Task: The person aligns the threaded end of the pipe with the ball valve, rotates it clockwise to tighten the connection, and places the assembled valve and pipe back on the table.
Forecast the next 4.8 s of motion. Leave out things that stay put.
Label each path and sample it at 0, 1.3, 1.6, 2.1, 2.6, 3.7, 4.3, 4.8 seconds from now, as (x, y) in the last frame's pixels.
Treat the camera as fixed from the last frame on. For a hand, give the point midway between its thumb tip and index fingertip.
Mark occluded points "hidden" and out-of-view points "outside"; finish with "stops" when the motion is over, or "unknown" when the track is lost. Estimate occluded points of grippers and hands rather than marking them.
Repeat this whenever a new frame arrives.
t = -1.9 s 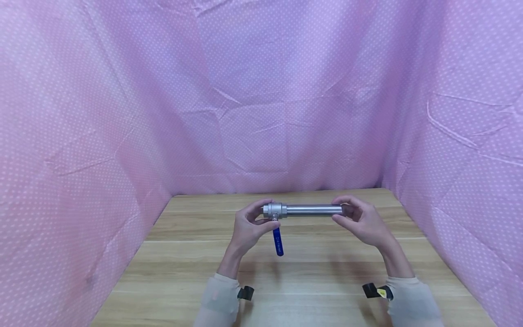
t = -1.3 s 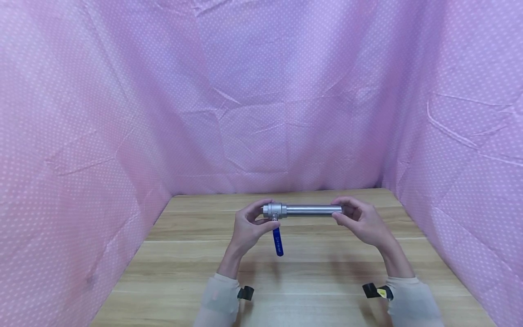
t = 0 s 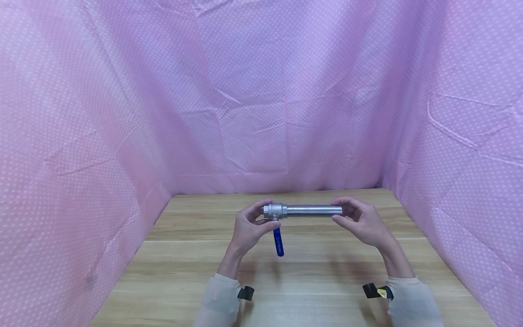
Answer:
steel ball valve with blue handle: (275, 213) (276, 214) (275, 213) (276, 216) (277, 220) (278, 231) (278, 236) (278, 238)
threaded steel pipe: (315, 211) (315, 211) (314, 210) (314, 211) (313, 215) (310, 228) (309, 233) (309, 237)
left hand: (275, 214) (275, 216) (274, 215) (275, 215) (277, 219) (277, 232) (278, 237) (278, 239)
right hand: (334, 214) (334, 214) (332, 212) (331, 213) (328, 216) (323, 230) (323, 238) (322, 242)

